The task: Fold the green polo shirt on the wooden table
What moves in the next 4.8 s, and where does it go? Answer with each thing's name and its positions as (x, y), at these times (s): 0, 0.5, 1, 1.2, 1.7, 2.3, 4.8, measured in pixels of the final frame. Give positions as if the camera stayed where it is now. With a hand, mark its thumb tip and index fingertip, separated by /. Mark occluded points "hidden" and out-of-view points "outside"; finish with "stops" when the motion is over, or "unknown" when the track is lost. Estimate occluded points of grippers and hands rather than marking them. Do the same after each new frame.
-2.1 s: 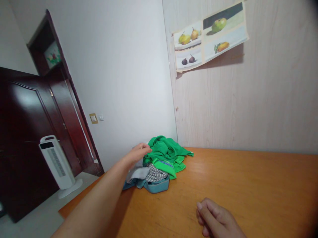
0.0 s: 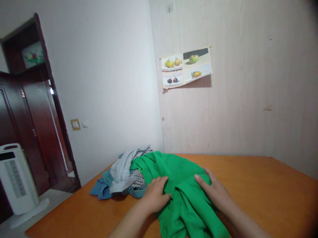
green polo shirt: (184, 192) (202, 189) (208, 188) (203, 190) (209, 188) (204, 183) (193, 183)
pile of grey, blue, striped and lime clothes: (124, 174) (124, 174) (124, 174) (124, 174) (124, 174) (129, 168) (128, 168)
left hand: (169, 197)/(169, 180) (193, 227)/(198, 232) (160, 180)/(158, 168) (158, 186)/(159, 183) (181, 190)/(178, 192) (155, 179)/(151, 170) (159, 173)/(159, 174)
right hand: (199, 177)/(204, 169) (232, 169)/(233, 165) (223, 167)/(224, 161) (200, 182)/(201, 171) (199, 200)/(196, 196) (203, 203)/(198, 200) (236, 169)/(231, 171)

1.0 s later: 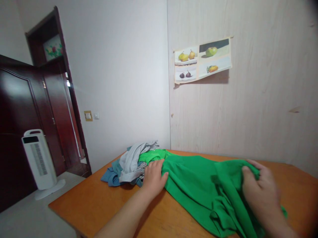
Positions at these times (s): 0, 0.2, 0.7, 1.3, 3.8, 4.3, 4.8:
green polo shirt: (216, 188) (211, 189) (217, 188) (212, 183) (200, 182) (197, 179) (196, 183)
left hand: (167, 174)/(166, 163) (165, 179)/(165, 177) (188, 186)/(185, 188) (161, 173)/(158, 164) (167, 168)/(167, 168) (200, 206)/(197, 185) (174, 171)/(175, 173)
right hand: (236, 169)/(237, 163) (208, 181)/(210, 170) (206, 198)/(203, 194) (210, 202)/(205, 198) (249, 172)/(243, 174) (224, 171)/(226, 179) (226, 186)/(224, 185)

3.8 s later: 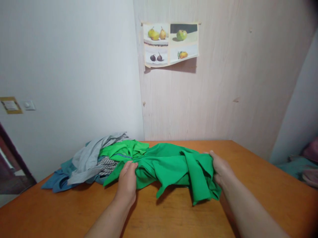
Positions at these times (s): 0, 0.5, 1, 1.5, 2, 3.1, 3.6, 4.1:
green polo shirt: (171, 169) (168, 167) (167, 171) (164, 170) (168, 171) (159, 172) stops
left hand: (137, 163)/(137, 163) (171, 193)/(168, 173) (144, 165)/(146, 166) (112, 160)/(111, 160) (144, 165)/(141, 158) (131, 158)/(132, 163) (124, 157)/(126, 160) (124, 159)/(125, 163)
right hand: (208, 152)/(204, 154) (190, 156)/(192, 162) (192, 168)/(191, 168) (201, 157)/(201, 157) (196, 157)/(195, 154) (197, 171)/(194, 168) (201, 160)/(200, 162) (199, 156)/(201, 153)

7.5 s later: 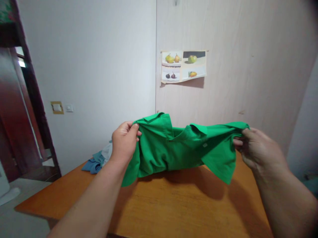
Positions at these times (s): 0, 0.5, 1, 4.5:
green polo shirt: (179, 149) (191, 150) (184, 182) (178, 179)
pile of grey, blue, striped and lime clothes: (101, 159) (101, 159) (101, 159) (119, 153)
left hand: (138, 125)/(140, 127) (147, 115)/(126, 82) (158, 152)/(156, 140) (141, 157)/(141, 152)

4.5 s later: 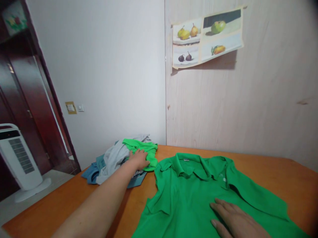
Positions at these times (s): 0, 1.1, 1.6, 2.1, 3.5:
green polo shirt: (199, 202) (205, 208) (216, 210) (214, 211) (222, 237)
left hand: (149, 163)/(149, 156) (183, 147)/(179, 151) (185, 150)/(182, 154) (169, 154)/(167, 156) outside
right hand: (214, 222)/(210, 207) (250, 196)/(249, 201) (296, 170)/(296, 178) (293, 197)/(281, 190) unknown

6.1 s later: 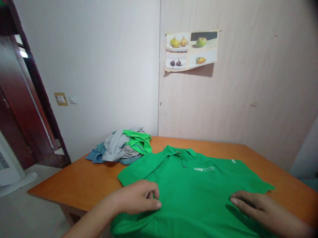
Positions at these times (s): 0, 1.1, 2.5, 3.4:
green polo shirt: (191, 195) (182, 195) (186, 188) (185, 191)
left hand: (160, 208)/(158, 204) (150, 151)/(148, 153) (165, 157)/(164, 159) (188, 167)/(180, 161)
right hand: (235, 203)/(235, 204) (212, 190)/(211, 178) (211, 189)/(211, 178) (210, 185)/(210, 176)

